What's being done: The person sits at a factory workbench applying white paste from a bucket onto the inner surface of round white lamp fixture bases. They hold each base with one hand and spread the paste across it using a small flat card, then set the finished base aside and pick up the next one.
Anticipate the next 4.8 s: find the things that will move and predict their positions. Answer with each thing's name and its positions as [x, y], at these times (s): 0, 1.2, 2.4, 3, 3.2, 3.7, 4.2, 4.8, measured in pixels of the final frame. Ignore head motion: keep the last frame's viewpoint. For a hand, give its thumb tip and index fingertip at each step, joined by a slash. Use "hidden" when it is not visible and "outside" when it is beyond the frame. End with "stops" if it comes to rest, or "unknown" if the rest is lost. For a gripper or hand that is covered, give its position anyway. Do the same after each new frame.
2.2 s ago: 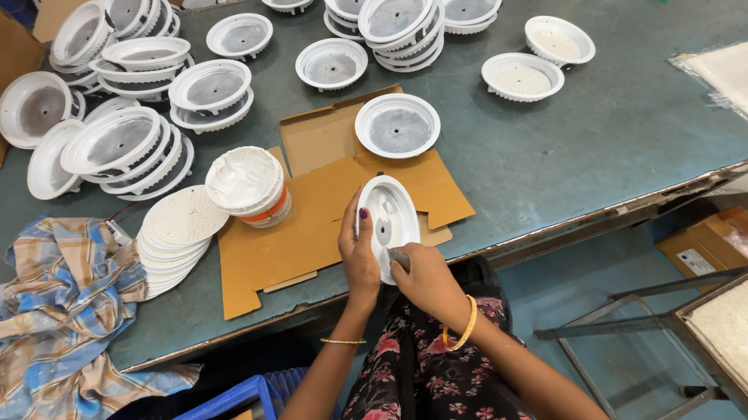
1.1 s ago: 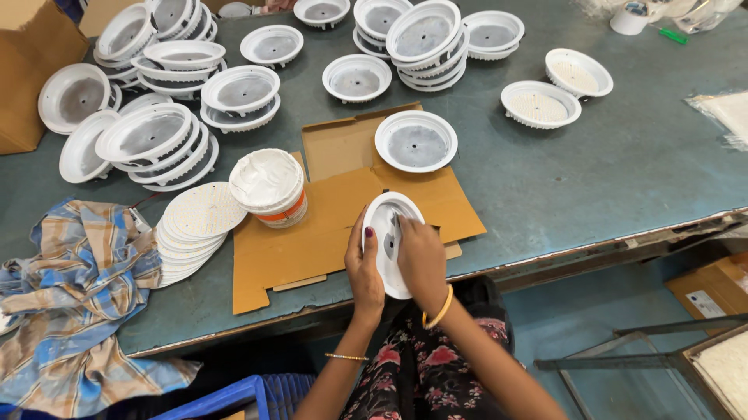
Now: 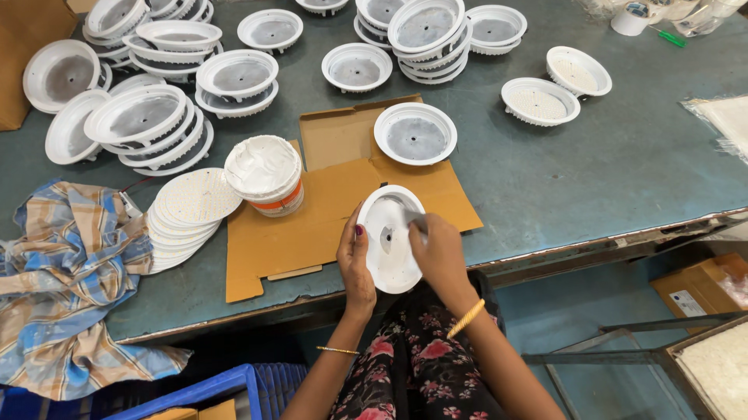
round white lamp base: [392, 238] [395, 236] [398, 237] [400, 239] [400, 230] [396, 230] [397, 231] [416, 223]
flat metal scraper card: [416, 222] [395, 281] [411, 276] [405, 275] [387, 243] [412, 228] [419, 276] [424, 256]
left hand: [359, 227]/[363, 205] [362, 216]/[368, 197] [371, 223]/[374, 202] [369, 229]/[373, 208] [363, 215]/[372, 199] [368, 198]/[384, 187] [366, 192]/[384, 183] [383, 200]/[390, 186]
right hand: [406, 226]/[409, 219] [398, 279]/[387, 261] [411, 275]/[403, 256] [399, 275]/[397, 264] [393, 256]/[377, 236] [415, 233]/[398, 216] [428, 275]/[404, 263] [427, 267]/[422, 249]

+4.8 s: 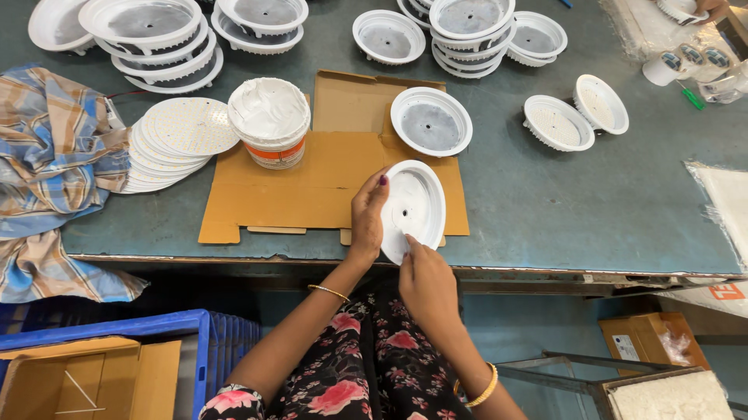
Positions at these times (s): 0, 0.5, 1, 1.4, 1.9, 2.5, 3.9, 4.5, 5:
flat metal scraper card: [409, 246] [439, 212] [438, 220] [439, 225] [438, 222] [438, 224] [456, 228] [461, 223] [481, 200]
left hand: [383, 181]/[393, 169] [363, 257]/[363, 239] [305, 265]/[305, 256] [309, 251]/[305, 241] [317, 239]/[310, 228] [324, 238]/[312, 225] [342, 228]/[321, 210] [343, 245]/[318, 225] [322, 300]/[324, 299]
right hand: [409, 258]/[409, 239] [439, 220]/[439, 212] [437, 224]/[435, 215] [439, 230]/[437, 220] [438, 228]/[439, 217] [438, 229]/[439, 219] [454, 230]/[450, 226] [460, 226]/[456, 221] [486, 207]/[482, 199]

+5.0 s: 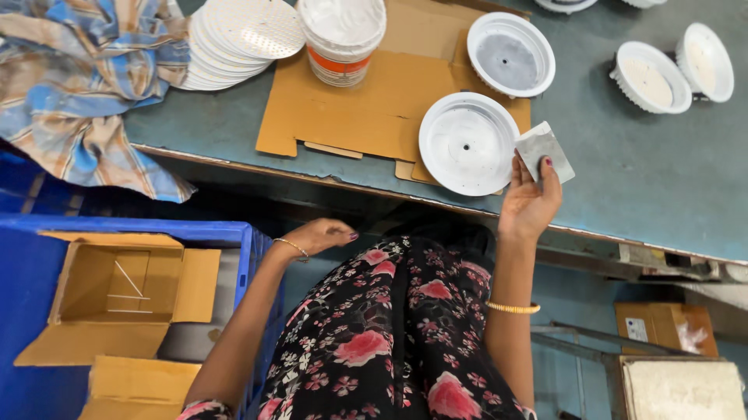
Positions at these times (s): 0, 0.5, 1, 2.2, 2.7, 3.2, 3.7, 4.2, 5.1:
flat metal scraper card: [545, 154] [415, 131] outside [134, 164] outside outside [359, 1] [369, 8] [376, 7]
flat round LED disc: [258, 26] [258, 26] [258, 26] [258, 26] [258, 26] [273, 20] [205, 7] [213, 67] [269, 80]
left hand: [353, 237]/[354, 236] [408, 166]/[410, 157] outside [153, 196]/[152, 191] [309, 54]/outside [311, 65]/outside [226, 13]/outside [183, 82]/[229, 50] [225, 94]/[283, 64]
right hand: [548, 162]/[545, 153] [439, 138]/[412, 130] [266, 111]/[244, 85] [208, 159]/[186, 130] outside [357, 45]/[348, 46] outside [375, 8]/outside [388, 11]/outside

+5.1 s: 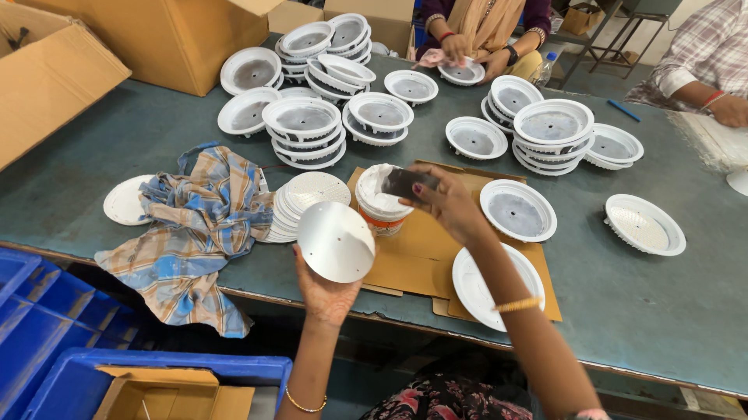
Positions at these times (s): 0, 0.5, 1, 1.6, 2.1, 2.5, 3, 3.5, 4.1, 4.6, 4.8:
flat metal scraper card: [408, 184] [383, 251] [411, 279] [440, 293] [453, 286] [447, 310] [452, 322] [446, 329] [451, 317] [458, 285] [450, 315]
flat round LED disc: [335, 241] [372, 265] [385, 278] [406, 295] [424, 291] [421, 299] [420, 303] [411, 300] [429, 278] [423, 276] [421, 275]
left hand: [292, 246]/[335, 221] [345, 279]/[374, 255] [356, 288]/[388, 265] [387, 310]/[400, 271] [419, 321]/[426, 269] [406, 301]/[419, 275] [388, 278]/[426, 284] [381, 279]/[418, 284] [430, 295]/[425, 244] [410, 293]/[415, 245] [410, 295]/[414, 245]
right hand: [417, 187]/[410, 173] [392, 279]/[388, 246] [421, 297]/[416, 273] [435, 295]/[429, 280] [445, 289]/[444, 284] [439, 310]/[439, 292] [456, 325]/[443, 309] [451, 331]/[439, 307] [442, 318]/[439, 307] [450, 287]/[447, 281] [441, 315]/[437, 301]

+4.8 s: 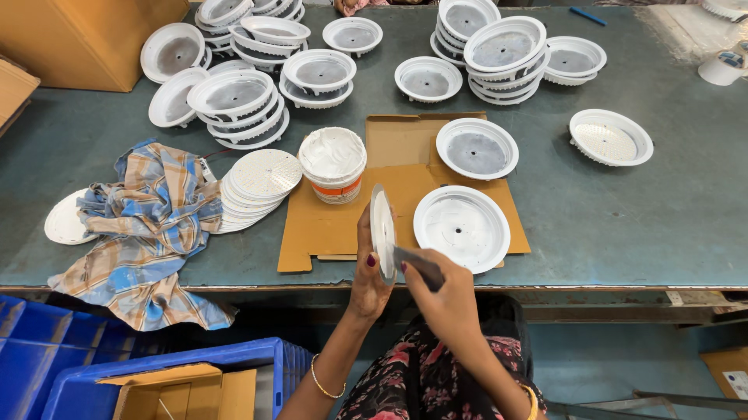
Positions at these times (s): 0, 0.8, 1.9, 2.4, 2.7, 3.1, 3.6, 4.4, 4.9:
round white lamp base: [462, 229] [462, 229] [462, 229] [462, 229] [462, 229] [460, 231] [527, 178] [604, 137] [589, 139]
flat metal scraper card: [417, 267] [425, 273] [452, 264] [592, 212] [585, 215] [578, 218] [574, 226] [701, 239] [687, 237]
flat round LED disc: [382, 233] [388, 234] [405, 219] [456, 188] [465, 227] [455, 236] [517, 184] [594, 142] [584, 143]
round white lamp base with LED disc: [610, 138] [610, 138] [610, 138] [610, 138] [610, 138] [610, 138] [610, 138] [610, 138] [602, 169]
left hand: [370, 256]/[374, 204] [366, 247]/[391, 221] [366, 210]/[411, 200] [464, 214]/[464, 168] [479, 267]/[486, 216] [431, 226]/[412, 201] [470, 187]/[475, 184] [585, 131]/[566, 126] [570, 146]/[551, 151]
right hand: [408, 269]/[404, 256] [416, 275]/[409, 257] [445, 261]/[433, 243] [592, 212]/[595, 201] [586, 218]/[588, 209] [578, 221]/[578, 213] [570, 221]/[569, 211] [706, 238]/[707, 231] [690, 235]/[689, 231]

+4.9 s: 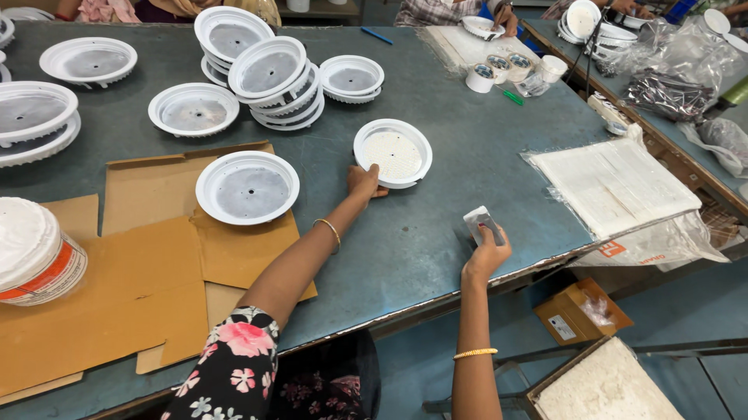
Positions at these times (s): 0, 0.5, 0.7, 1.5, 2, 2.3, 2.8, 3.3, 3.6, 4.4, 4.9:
round white lamp base: [393, 152] [389, 152] [427, 111] [446, 80] stops
flat metal scraper card: [483, 228] [477, 226] [478, 229] [484, 220] [485, 214] [398, 160] [62, 185] [131, 197] [133, 200] [109, 219] [97, 206]
flat round LED disc: [392, 155] [389, 155] [427, 112] [448, 81] stops
round white lamp base with grey center: [248, 187] [248, 187] [248, 187] [249, 185] [216, 191] [196, 232] [179, 303] [172, 298] [161, 299] [142, 300] [141, 301]
round white lamp base with LED disc: [397, 182] [399, 175] [432, 131] [450, 95] stops
left hand: [379, 160]/[367, 166] [385, 155]/[382, 166] [428, 119]/[404, 126] [276, 160]/[249, 142] [223, 171]/[216, 171] [195, 221]/[213, 215] [191, 255]/[218, 247] [192, 246]/[220, 241] [188, 250]/[216, 242] [158, 274]/[195, 261] [158, 270]/[196, 257]
right hand: [484, 226]/[483, 221] [480, 227]/[480, 221] [480, 229]/[481, 224] [485, 216]/[485, 213] [486, 204]/[501, 201] [399, 161]/[400, 153] [73, 181]/[61, 179] [140, 201]/[135, 195] [143, 206]/[142, 198] [115, 222]/[111, 222] [101, 212]/[97, 207]

